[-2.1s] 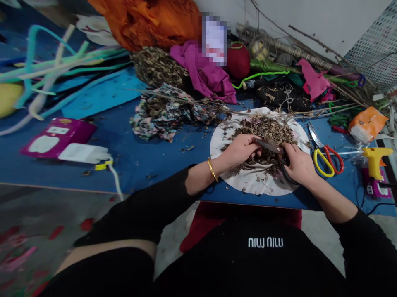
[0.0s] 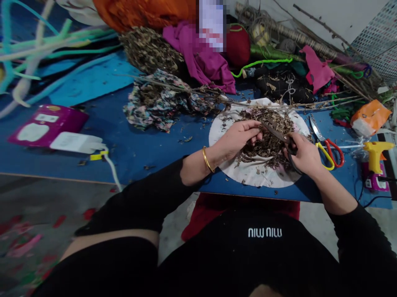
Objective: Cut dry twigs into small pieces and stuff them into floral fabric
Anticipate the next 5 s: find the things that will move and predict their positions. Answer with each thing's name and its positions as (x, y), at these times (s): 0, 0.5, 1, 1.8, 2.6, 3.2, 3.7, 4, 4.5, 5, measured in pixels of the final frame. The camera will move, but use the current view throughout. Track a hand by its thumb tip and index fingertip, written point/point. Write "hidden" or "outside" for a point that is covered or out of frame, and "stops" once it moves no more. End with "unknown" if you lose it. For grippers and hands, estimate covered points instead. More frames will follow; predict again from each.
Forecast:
small bunch of dry twigs: (259, 130) (260, 133) (259, 136) (259, 140) (260, 140) (261, 132) (261, 133) (262, 136) stops
left hand: (261, 131)/(266, 129) (263, 136)/(265, 132) (265, 136)/(263, 142) (267, 141)/(266, 145) (265, 141)/(268, 145) (266, 134)/(262, 129) (272, 136)/(263, 133) (268, 137)/(265, 142) (263, 140)/(266, 145) (264, 139)/(265, 145)

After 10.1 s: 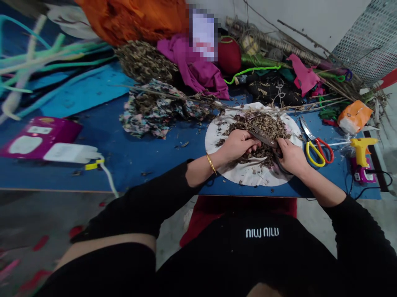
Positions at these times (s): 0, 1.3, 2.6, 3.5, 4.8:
black-handled scissors: (272, 145) (272, 144) (284, 138) (291, 154) (271, 149)
left hand: (258, 142)/(258, 148) (256, 143)/(258, 146) (257, 134)/(259, 135) (249, 145)/(252, 143) (311, 98)/(309, 100)
right hand: (278, 151)/(276, 143) (275, 152)/(274, 140) (277, 143)/(281, 129) (283, 164)/(293, 148) (332, 104)/(324, 103)

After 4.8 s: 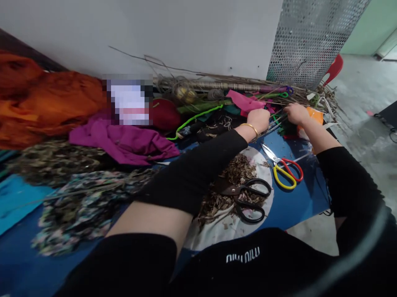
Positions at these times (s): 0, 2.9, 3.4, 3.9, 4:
pink felt piece: (245, 102) (236, 89) (237, 88) stops
left hand: (265, 119)/(265, 119) (257, 115)/(266, 110) (253, 114)/(261, 113) (249, 109)/(256, 106) (250, 109)/(256, 106)
right hand: (289, 114)/(283, 113) (265, 113)/(266, 111) (265, 112)/(263, 111) (260, 110)/(259, 110) (260, 111)/(259, 110)

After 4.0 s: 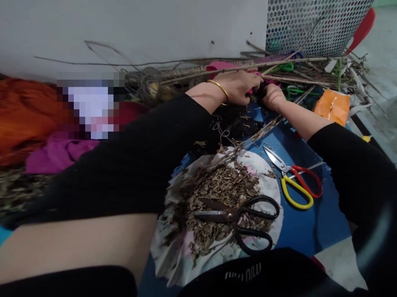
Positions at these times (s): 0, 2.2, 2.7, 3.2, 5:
pink felt piece: (225, 68) (226, 71) (224, 70) (229, 74) (243, 88)
left hand: (249, 100)/(257, 94) (251, 98)/(259, 95) (250, 96)/(259, 92) (261, 101)/(262, 102) unknown
right hand: (263, 100)/(263, 99) (271, 116)/(268, 107) (282, 99)/(278, 98) (280, 104)/(276, 102) (209, 225)/(181, 208)

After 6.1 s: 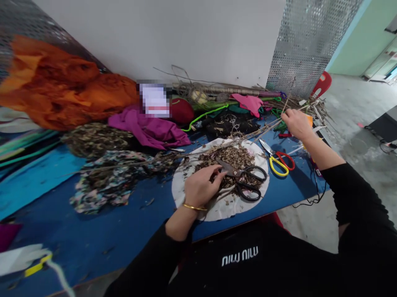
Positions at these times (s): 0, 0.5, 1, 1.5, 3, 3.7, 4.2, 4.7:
orange tissue pack: (308, 121) (304, 122) (300, 123) (299, 122) (287, 111) (289, 114) stops
long dry leafy twigs: (220, 146) (220, 146) (220, 146) (220, 146) (220, 146) (202, 147) (182, 167) (172, 169)
thin bare dry stick: (279, 121) (261, 81) hidden hidden hidden hidden hidden hidden
left hand: (225, 171)/(222, 168) (226, 175)/(224, 171) (227, 172)/(223, 169) (225, 172)/(222, 168) (229, 172)/(223, 172) (230, 177)/(225, 171) (224, 169)/(217, 156) (220, 164)/(210, 154)
right hand: (285, 119)/(282, 118) (271, 81)/(268, 82) (296, 133)/(301, 128) (299, 123)/(300, 122) (280, 128)/(282, 129) (272, 120)/(270, 122) (260, 125)/(257, 123) (249, 128)/(245, 127)

